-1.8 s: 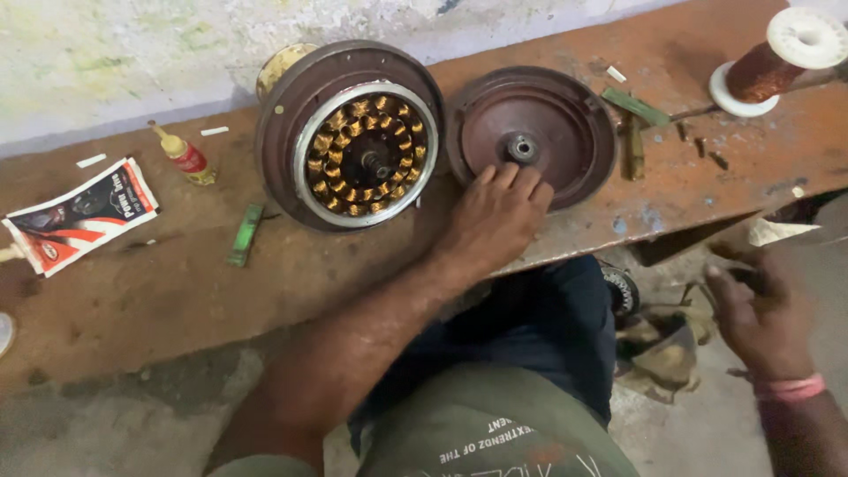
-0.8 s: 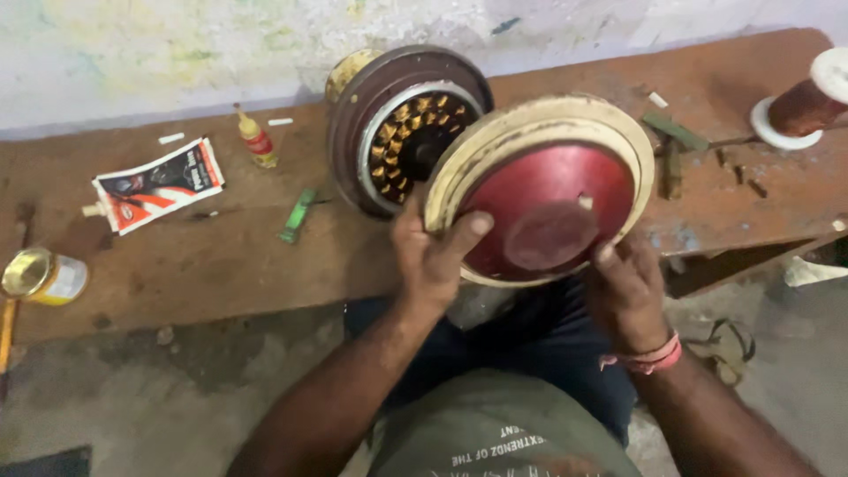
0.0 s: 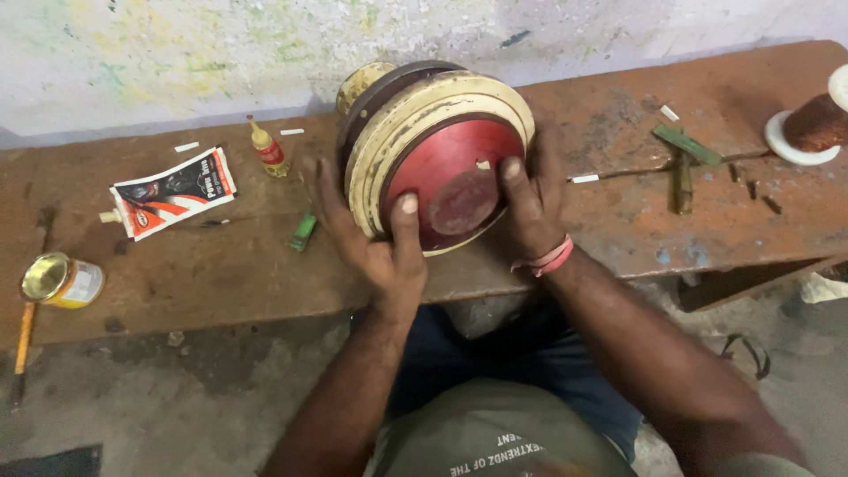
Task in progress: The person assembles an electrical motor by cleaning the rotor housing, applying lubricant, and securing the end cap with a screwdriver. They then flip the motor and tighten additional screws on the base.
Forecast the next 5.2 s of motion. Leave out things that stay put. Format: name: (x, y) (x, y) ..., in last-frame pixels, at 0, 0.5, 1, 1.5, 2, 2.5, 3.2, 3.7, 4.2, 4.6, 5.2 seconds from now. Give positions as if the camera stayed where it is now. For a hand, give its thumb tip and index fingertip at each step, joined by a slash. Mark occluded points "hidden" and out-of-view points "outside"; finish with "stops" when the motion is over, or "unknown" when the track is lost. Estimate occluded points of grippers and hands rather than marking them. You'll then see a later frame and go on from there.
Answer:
red and cream motor end cap: (443, 164) (431, 158) (433, 157) (433, 159) (432, 156) (431, 157) (431, 160) (430, 156) (433, 155) (432, 152) (453, 182)
fan motor body with shaft and canopy: (382, 90) (383, 81) (386, 79) (385, 82) (383, 79) (385, 80) (385, 83) (386, 80) (385, 80) (382, 74) (415, 125)
left hand: (410, 199)/(328, 167) (399, 183)/(322, 154) (403, 182)/(328, 151) (403, 184)/(328, 154) (401, 177)/(329, 145) (389, 164)/(333, 133) (372, 155)/(353, 165) (387, 202)/(332, 168) (415, 179)/(337, 136) (384, 146)/(341, 107) (390, 213)/(371, 179)
right hand: (508, 159)/(510, 118) (486, 154)/(497, 106) (489, 149)/(499, 99) (489, 153)/(503, 98) (488, 153)/(497, 99) (498, 147)/(499, 107) (525, 90)/(487, 113) (502, 127)/(489, 71) (494, 150)/(500, 145) (518, 129)/(501, 129) (536, 89)/(501, 99)

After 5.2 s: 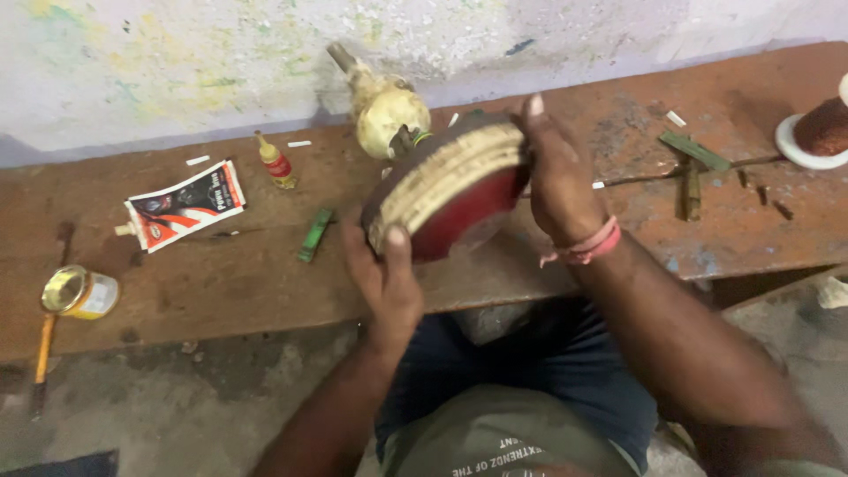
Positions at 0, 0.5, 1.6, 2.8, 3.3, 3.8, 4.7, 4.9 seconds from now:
red and cream motor end cap: (457, 196) (546, 323) (567, 272) hidden hidden hidden hidden hidden
fan motor body with shaft and canopy: (417, 143) (538, 249) (581, 207) (578, 191) stops
small dark screw: (742, 178) (742, 178) (742, 178) hidden (821, 173) (602, 282) (462, 215) (465, 211)
left hand: (394, 227)/(376, 194) (470, 285)/(444, 241) (515, 197)/(494, 146) (473, 161)/(470, 143) (491, 182)/(483, 156) (617, 323)/(625, 295) (455, 215)/(453, 209) (462, 216)/(458, 206)
right hand: (538, 104)/(504, 114) (592, 209)/(572, 192) (654, 204)/(649, 152) (762, 190)/(754, 176) (817, 169)/(827, 171) (616, 284)/(624, 276) (791, 181)/(800, 175) (795, 178)/(809, 171)

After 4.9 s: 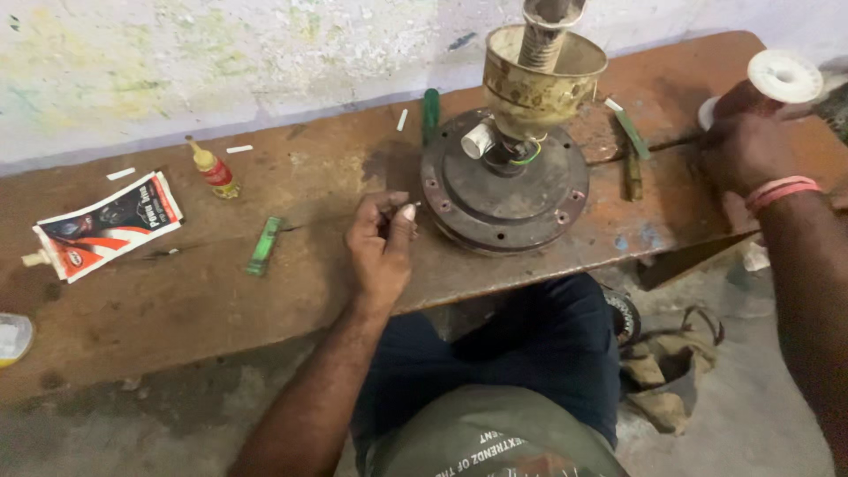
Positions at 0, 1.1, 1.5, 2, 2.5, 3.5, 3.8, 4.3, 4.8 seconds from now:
small dark screw: (412, 205) (511, 202) (508, 204) (503, 205) (425, 131) (450, 133) (452, 132) stops
left hand: (409, 210)/(404, 200) (502, 221)/(496, 204) (494, 219)/(495, 206) (488, 205)/(488, 202) (416, 127)/(415, 115) (447, 139)/(452, 130) (454, 134)/(451, 124) (444, 134)/(452, 127) (449, 130)/(451, 122)
right hand: (701, 153)/(711, 146) (528, 195)/(549, 182) (523, 208)/(547, 186) (509, 212)/(529, 184) (590, 164)/(616, 130) (587, 181)/(591, 161) (587, 181)/(593, 169) (585, 184)/(592, 176) (586, 183)/(592, 177)

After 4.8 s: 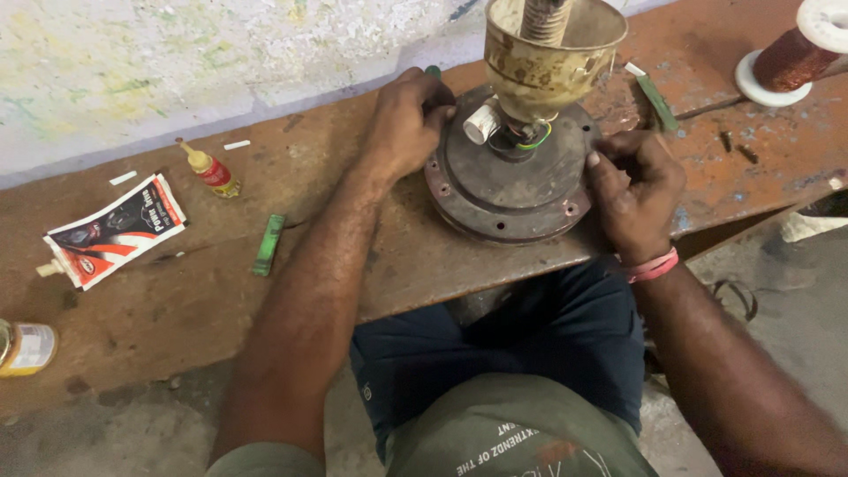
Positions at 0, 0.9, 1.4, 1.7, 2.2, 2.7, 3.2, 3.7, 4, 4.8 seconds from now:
right hand: (598, 159)/(605, 151) (596, 159)/(604, 154) (596, 161)/(605, 155) (595, 153)/(602, 143) (594, 150)/(597, 136) stops

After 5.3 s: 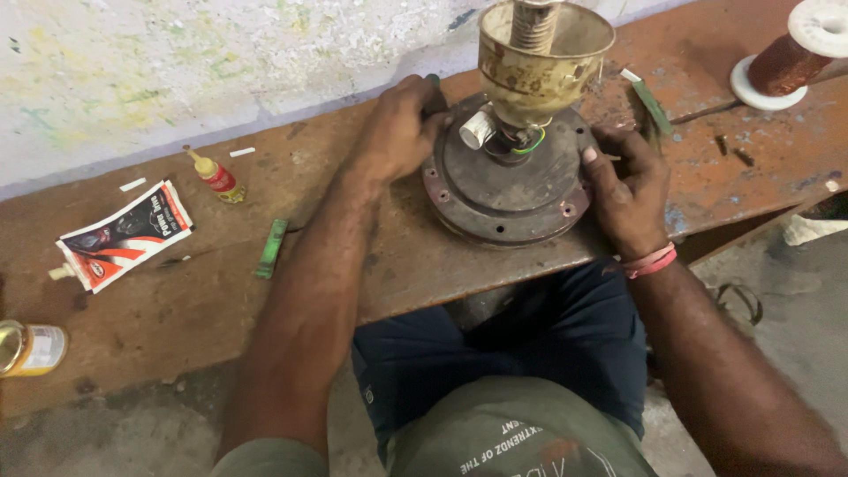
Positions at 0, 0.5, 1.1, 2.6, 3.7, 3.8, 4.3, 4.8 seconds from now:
small dark screw: (721, 144) (721, 144) (721, 144) (596, 120) (581, 115) (576, 121) stops
right hand: (588, 153)/(594, 135) (588, 153)/(593, 136) (591, 152)/(595, 134) (610, 115)/(611, 104) (593, 121)/(586, 105) (591, 130)/(580, 116) (583, 130)/(588, 117) (583, 130)/(578, 113)

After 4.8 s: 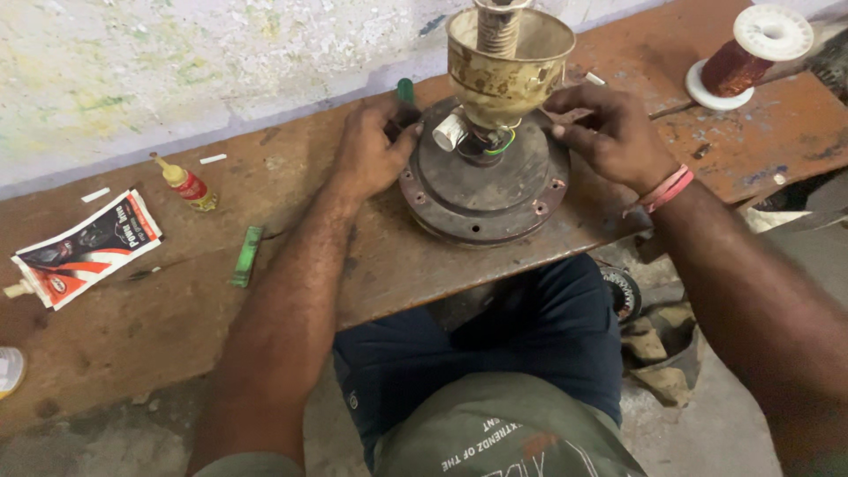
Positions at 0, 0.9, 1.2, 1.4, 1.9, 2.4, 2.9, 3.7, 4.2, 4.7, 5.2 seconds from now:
small dark screw: (702, 150) (702, 150) (702, 150) (702, 150) (702, 150) hidden hidden hidden (691, 139) (514, 183) (498, 196)
left hand: (416, 127)/(413, 116) (416, 126)/(417, 112) (417, 125)/(416, 112) (417, 125)/(416, 111) (416, 126)/(417, 111) (416, 124)/(415, 105) (415, 124)/(414, 107) (415, 124)/(415, 106) (398, 101)/(397, 82) (508, 203)/(501, 181) (489, 205)/(484, 199)
right hand: (558, 133)/(552, 116) (554, 131)/(550, 124) (557, 128)/(553, 122) (560, 131)/(558, 121) (554, 131)/(557, 126) (546, 126)/(553, 119) (550, 135)/(540, 119) (720, 117)/(722, 104) (688, 146)/(697, 140) (526, 193)/(522, 168) (506, 215)/(507, 183)

